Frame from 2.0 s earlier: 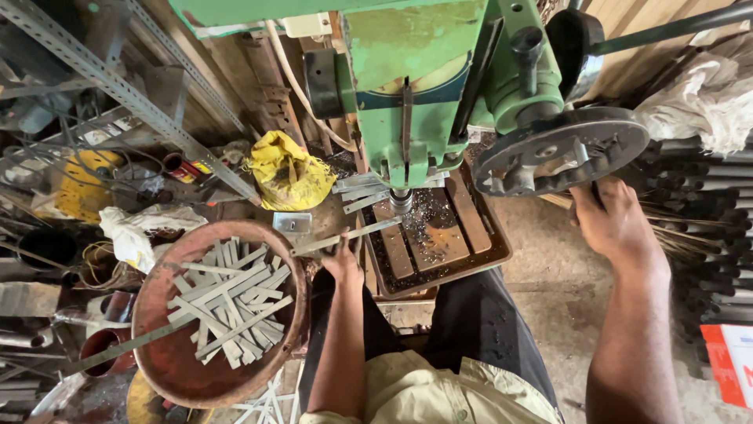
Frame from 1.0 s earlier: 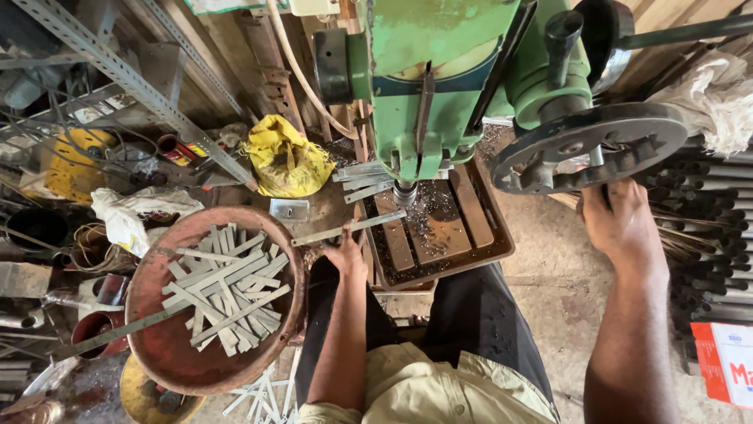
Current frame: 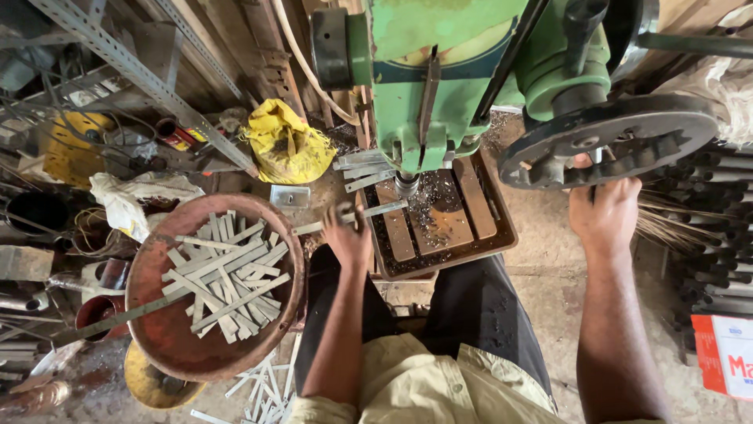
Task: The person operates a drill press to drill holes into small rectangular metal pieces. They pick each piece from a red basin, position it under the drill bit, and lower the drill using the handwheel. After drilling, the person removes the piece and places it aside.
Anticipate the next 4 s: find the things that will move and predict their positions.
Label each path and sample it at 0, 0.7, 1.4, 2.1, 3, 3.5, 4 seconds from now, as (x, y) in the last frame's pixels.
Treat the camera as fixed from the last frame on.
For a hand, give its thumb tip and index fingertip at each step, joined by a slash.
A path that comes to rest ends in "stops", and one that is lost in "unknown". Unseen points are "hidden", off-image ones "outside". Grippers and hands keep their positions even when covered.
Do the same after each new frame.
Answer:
black drill press handwheel: (606, 141) (604, 134) (612, 138) (589, 150) (564, 148) (572, 150) (581, 149)
left hand: (359, 210)/(346, 206) (370, 216)/(354, 213) (371, 217)/(355, 212) (364, 220)/(354, 220) (366, 212)/(347, 217) stops
right hand: (579, 169)/(589, 156) (601, 165)/(598, 171) (581, 171)/(583, 161) (577, 170)/(587, 168) (585, 170)/(576, 193) (586, 172)/(579, 195) (583, 171)/(583, 181)

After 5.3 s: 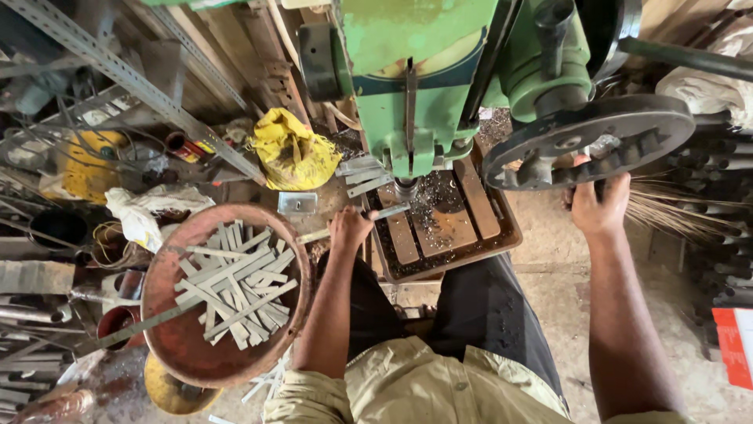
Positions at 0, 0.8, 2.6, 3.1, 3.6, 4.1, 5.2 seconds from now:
black drill press handwheel: (586, 143) (584, 136) (556, 151) (556, 151) (556, 151) (556, 151) (582, 129)
flat metal strip: hidden hidden (282, 281) (395, 227) (342, 278) hidden hidden
flat metal strip: hidden hidden hidden hidden hidden (243, 299) (383, 205)
left hand: (372, 218)/(358, 221) (380, 211)/(358, 219) (274, 305)/(271, 299) (385, 253)/(387, 230) (327, 310)/(328, 297) (267, 320)/(264, 308) (383, 212)/(367, 205)
right hand: (580, 163)/(587, 164) (579, 159)/(581, 164) (609, 169)/(609, 198) (605, 168)/(604, 203) (597, 162)/(595, 196) unknown

